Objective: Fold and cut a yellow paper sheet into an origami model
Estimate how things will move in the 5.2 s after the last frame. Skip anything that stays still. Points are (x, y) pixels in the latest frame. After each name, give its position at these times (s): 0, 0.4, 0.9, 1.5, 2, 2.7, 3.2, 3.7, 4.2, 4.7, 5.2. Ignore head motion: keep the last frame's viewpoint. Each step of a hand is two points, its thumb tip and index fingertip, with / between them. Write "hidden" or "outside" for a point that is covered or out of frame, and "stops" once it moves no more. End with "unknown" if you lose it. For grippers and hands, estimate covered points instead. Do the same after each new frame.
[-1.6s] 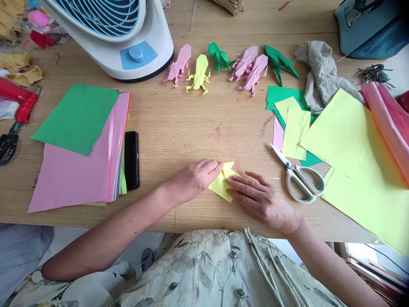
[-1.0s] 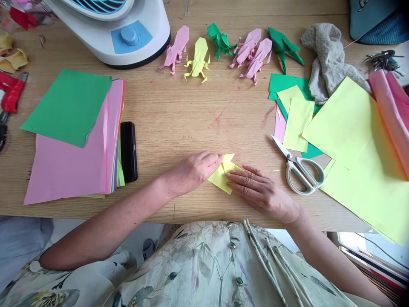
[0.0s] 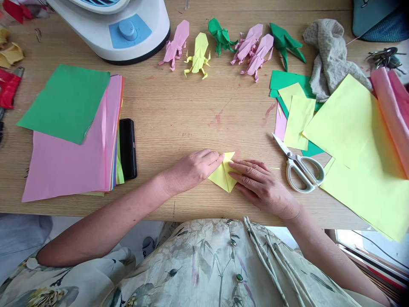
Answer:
left hand: (213, 163)/(225, 157) (214, 162)/(225, 157) (215, 162)/(225, 158) (213, 163)/(224, 157) (213, 166)/(224, 159) (211, 167)/(223, 158) (211, 167)/(222, 158) (211, 166)/(222, 158) (214, 166)/(220, 161) (225, 174)/(224, 158) (225, 173)/(225, 158)
right hand: (240, 186)/(226, 175) (240, 186)/(228, 180) (239, 187)/(227, 182) (240, 189)/(226, 182) (239, 189)/(227, 184) (239, 190)/(227, 185) (239, 190)/(227, 185) (239, 189)/(227, 184) (239, 190)/(227, 185) (239, 189)/(224, 183) (240, 189)/(224, 182)

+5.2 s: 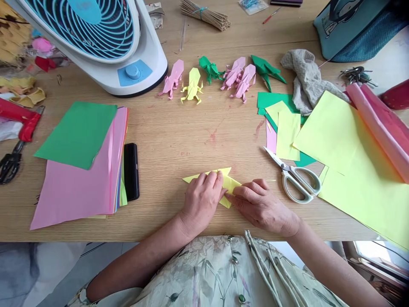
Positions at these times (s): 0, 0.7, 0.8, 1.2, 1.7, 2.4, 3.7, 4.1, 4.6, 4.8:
left hand: (224, 188)/(222, 173) (214, 194)/(226, 183) (215, 196)/(227, 185) (220, 214)/(227, 185) (221, 216)/(227, 186) (221, 216)/(228, 185) (227, 208)/(227, 178) (230, 200)/(224, 172) (231, 195)/(223, 171) (228, 194)/(223, 171)
right hand: (239, 203)/(223, 198) (239, 203)/(224, 197) (239, 204)/(224, 197) (234, 201)/(228, 185) (225, 193)/(223, 174) (231, 196)/(229, 177) (233, 195)/(230, 177) (231, 196)/(230, 177) (232, 196)/(230, 177) (235, 197)/(233, 180)

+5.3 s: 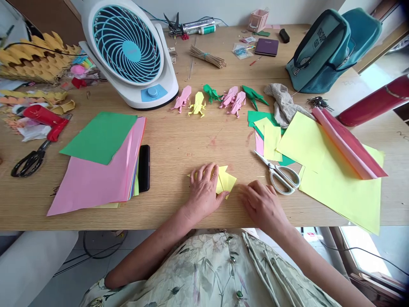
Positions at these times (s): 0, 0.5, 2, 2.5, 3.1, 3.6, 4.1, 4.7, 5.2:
folded yellow origami paper: (222, 180) (216, 181) (217, 169) (218, 176) (216, 174) (219, 174) (218, 177) (219, 180) (220, 182)
left hand: (226, 190)/(219, 166) (217, 199)/(216, 159) (215, 174)/(212, 161) (220, 168)/(211, 136) (217, 163)/(213, 142) (215, 169)/(213, 140) (219, 165)/(220, 163) (218, 169)/(220, 171) (215, 183)/(219, 182)
right hand: (243, 194)/(238, 185) (221, 178)/(222, 169) (227, 175)/(225, 167) (227, 178)/(223, 176) (229, 179)/(222, 172) stops

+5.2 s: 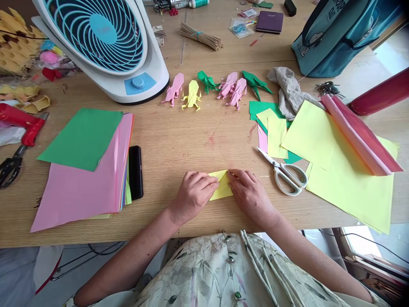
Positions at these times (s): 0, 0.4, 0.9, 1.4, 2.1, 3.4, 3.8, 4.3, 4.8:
left hand: (215, 187)/(220, 186) (211, 192)/(218, 191) (209, 195)/(217, 193) (209, 195)/(217, 194) (209, 196)/(216, 196) (208, 207)/(217, 198) (209, 207)/(217, 199) (213, 209)/(222, 201) (213, 208)/(221, 201)

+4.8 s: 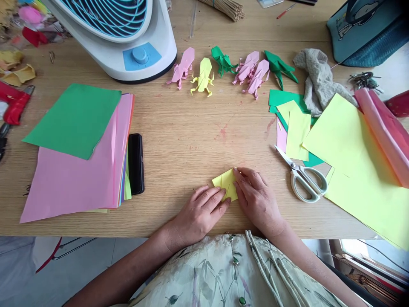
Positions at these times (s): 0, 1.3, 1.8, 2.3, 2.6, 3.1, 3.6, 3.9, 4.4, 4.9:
left hand: (222, 210)/(231, 203) (216, 211)/(229, 203) (216, 212)/(229, 203) (212, 211)/(230, 200) (215, 216)/(230, 205) (219, 211)/(230, 202) (230, 191)/(234, 170) (227, 191)/(233, 173) (223, 189)/(234, 174) (214, 191)/(227, 178)
right hand: (238, 184)/(231, 170) (233, 183)/(230, 170) (230, 185)/(230, 170) (231, 185)/(230, 170) (230, 185)/(231, 170) (228, 186)/(230, 169) stops

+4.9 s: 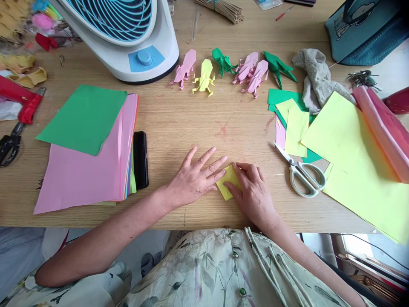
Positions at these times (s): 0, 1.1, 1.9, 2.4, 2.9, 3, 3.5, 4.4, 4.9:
folded yellow origami paper: (228, 180) (228, 180) (231, 181) (236, 182) (238, 167) (235, 168) (230, 158) (233, 155) (227, 161)
left hand: (215, 186)/(227, 173) (227, 199)/(228, 169) (228, 172)/(225, 165) (229, 177)/(229, 173) (237, 159)/(233, 158) (237, 159)/(229, 162) (228, 145)/(214, 155) (226, 151)/(208, 169) (221, 145)/(210, 160)
right hand: (226, 182)/(230, 165) (227, 182)/(231, 165) (228, 184)/(231, 166) (231, 182)/(240, 167) (239, 169)/(242, 167) (234, 169)/(240, 171) (226, 173)/(226, 180) (230, 171)/(226, 182) (224, 179)/(224, 190)

